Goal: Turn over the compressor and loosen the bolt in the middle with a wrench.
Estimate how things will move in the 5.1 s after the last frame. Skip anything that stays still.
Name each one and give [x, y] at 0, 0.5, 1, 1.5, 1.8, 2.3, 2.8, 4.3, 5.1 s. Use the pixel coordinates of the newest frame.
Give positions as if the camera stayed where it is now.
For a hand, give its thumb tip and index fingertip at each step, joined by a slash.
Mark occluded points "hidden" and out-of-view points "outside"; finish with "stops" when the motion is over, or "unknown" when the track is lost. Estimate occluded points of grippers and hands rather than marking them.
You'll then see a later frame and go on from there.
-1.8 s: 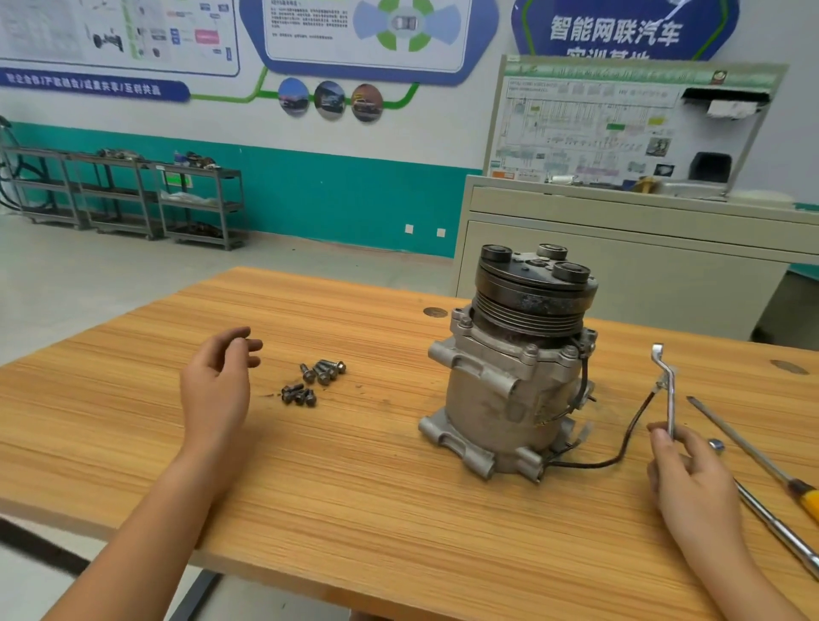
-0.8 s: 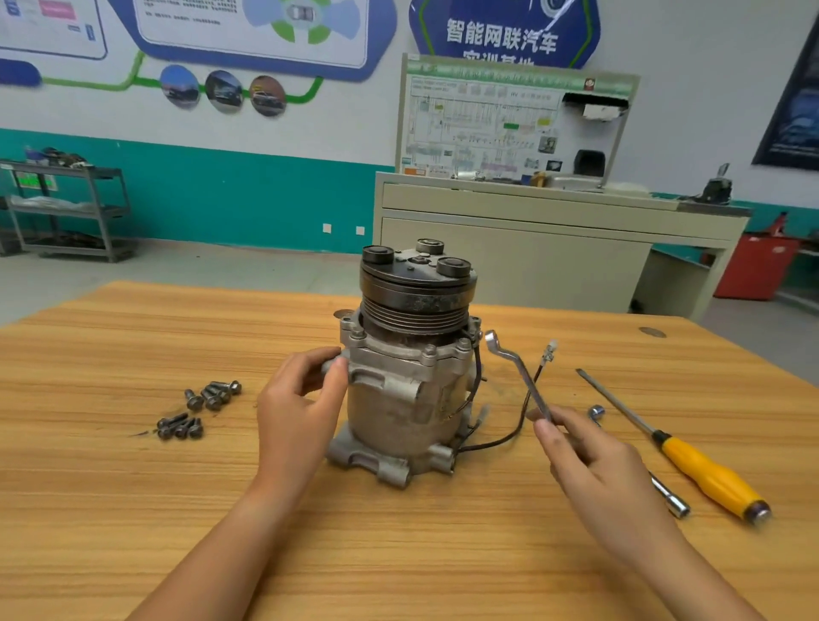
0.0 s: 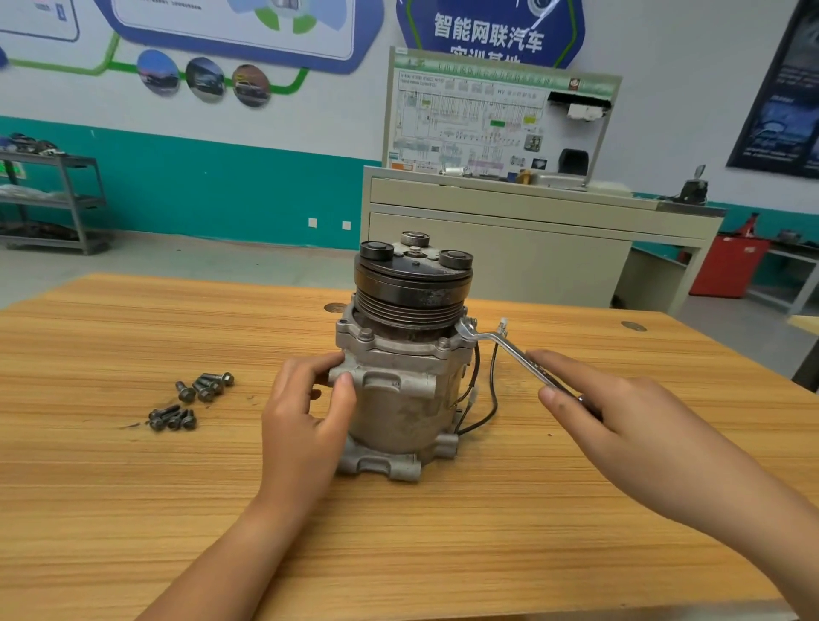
silver offset ring wrench: [540, 373] [529, 349] [527, 317] [585, 255] [541, 352] [527, 335] [470, 301] [499, 295] [512, 334]
left hand: [346, 375]/[349, 354] [371, 377]/[346, 352] stops
right hand: [532, 381]/[503, 335] [537, 358]/[511, 314] [551, 322]/[517, 284] [565, 278]/[555, 241] [523, 350]/[497, 319] [527, 350]/[524, 317] [487, 295]/[472, 286] [499, 294]/[492, 277] [520, 351]/[508, 306]

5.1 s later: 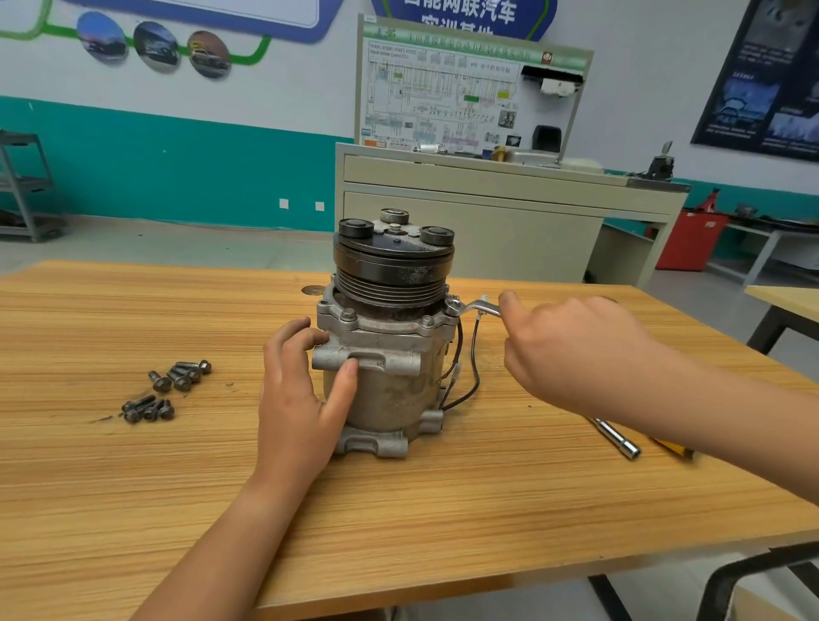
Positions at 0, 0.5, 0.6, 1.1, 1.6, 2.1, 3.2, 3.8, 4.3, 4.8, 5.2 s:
silver offset ring wrench: [494, 310] [458, 280] [460, 279] [500, 308] [499, 301] [517, 243] [492, 304] [474, 281] [533, 225] [492, 305] [497, 301]
right hand: [503, 326]/[490, 282] [471, 267]/[463, 266] [467, 272]/[460, 264] [522, 314]/[484, 271] [523, 306]/[520, 303] [506, 254]/[507, 246] [505, 311]/[499, 295] [505, 277]/[481, 272] [537, 246]/[521, 215] [536, 319]/[506, 298] [530, 311]/[512, 296]

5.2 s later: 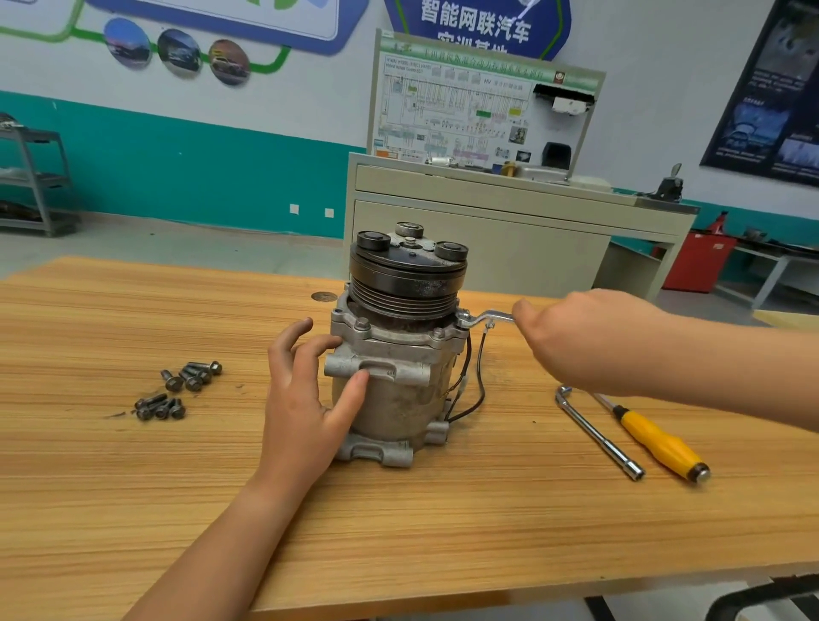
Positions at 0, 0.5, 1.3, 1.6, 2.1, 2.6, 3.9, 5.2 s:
silver offset ring wrench: [505, 316] [498, 264] [501, 319] [494, 320] [510, 321] [470, 295] [529, 348] [528, 311]
right hand: [538, 327]/[521, 312] [483, 265]/[477, 245] [556, 337]/[514, 297] [548, 336]/[504, 296] [536, 324]/[520, 317] [480, 289]/[474, 273] [523, 370]/[513, 337] [566, 310]/[546, 297]

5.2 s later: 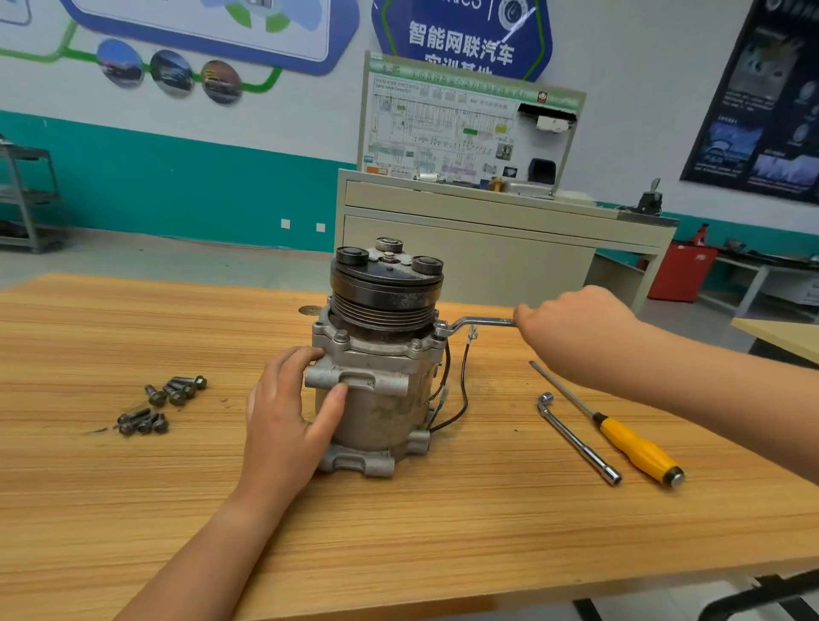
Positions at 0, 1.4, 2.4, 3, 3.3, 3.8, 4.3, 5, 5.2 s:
silver offset ring wrench: [504, 321] [469, 329] [504, 325] [477, 327] [455, 311] [509, 291] [495, 330] [473, 323] [470, 324]
left hand: [339, 382]/[324, 346] [338, 381]/[325, 346] [338, 384]/[324, 351] [337, 383]/[324, 350] [336, 383]/[324, 349] [340, 383]/[323, 351] [343, 375]/[318, 353] [355, 386]/[329, 360] [358, 385]/[327, 357]
right hand: [539, 320]/[521, 307] [513, 339]/[462, 289] [526, 336]/[491, 296] [501, 337]/[495, 332] [481, 304]/[464, 299] [506, 304]/[494, 281] [494, 331]/[485, 329] [511, 338]/[496, 317] [501, 335]/[485, 295]

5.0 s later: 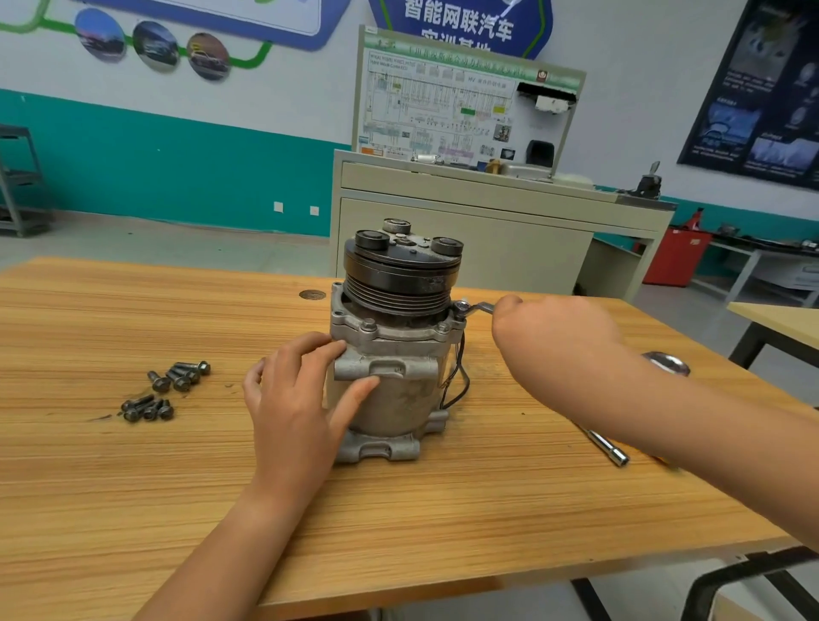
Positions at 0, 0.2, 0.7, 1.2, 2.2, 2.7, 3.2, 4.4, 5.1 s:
silver offset ring wrench: [488, 307] [485, 308] [492, 304] [483, 304] [504, 308] [493, 301] [493, 278] [493, 319] [496, 308]
left hand: [368, 372]/[339, 345] [371, 370]/[337, 342] [354, 366]/[321, 326] [343, 365]/[313, 321] [333, 362]/[311, 321] [337, 365]/[317, 326] stops
right hand: [527, 323]/[511, 301] [517, 320]/[500, 279] [501, 315]/[515, 320] [507, 310]/[505, 317] [503, 306]/[489, 300] [526, 295]/[492, 280] [475, 267]/[470, 258] [489, 311]/[475, 291] [504, 308]/[505, 309]

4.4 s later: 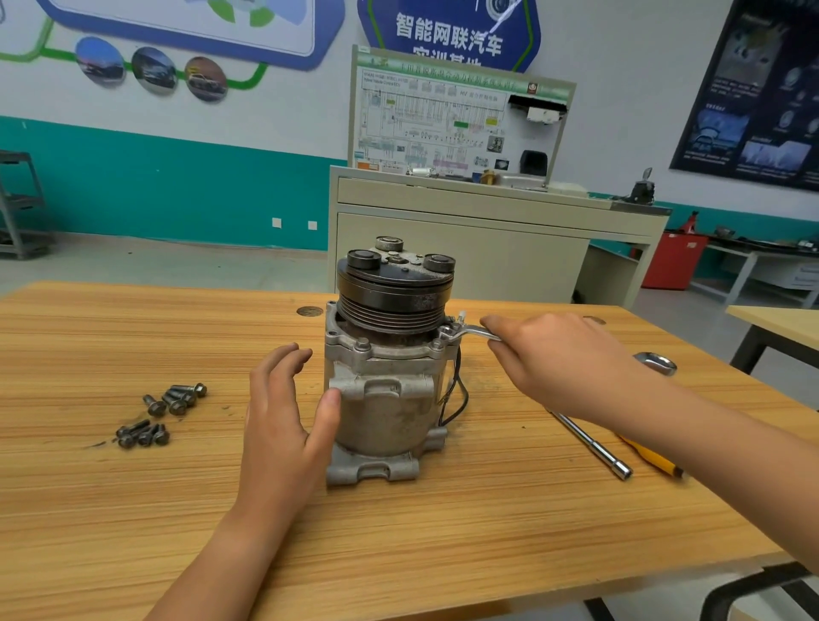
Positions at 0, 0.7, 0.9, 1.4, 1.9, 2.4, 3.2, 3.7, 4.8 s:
silver offset ring wrench: [488, 334] [491, 323] [487, 323] [485, 321] [483, 318] [477, 318] [479, 319] [480, 306] [481, 323]
left hand: [330, 386]/[310, 346] [331, 387]/[312, 346] [332, 387]/[313, 346] [332, 387]/[317, 349] [332, 387]/[318, 350] [332, 386]/[318, 351] [331, 386]/[322, 354] stops
right hand: [483, 327]/[469, 306] [499, 322]/[500, 323] [500, 327]/[504, 325] [514, 327]/[506, 326] [490, 320]/[500, 330] [487, 317]/[512, 338] [482, 313]/[509, 336] [504, 303]/[481, 291] [524, 342]/[495, 311]

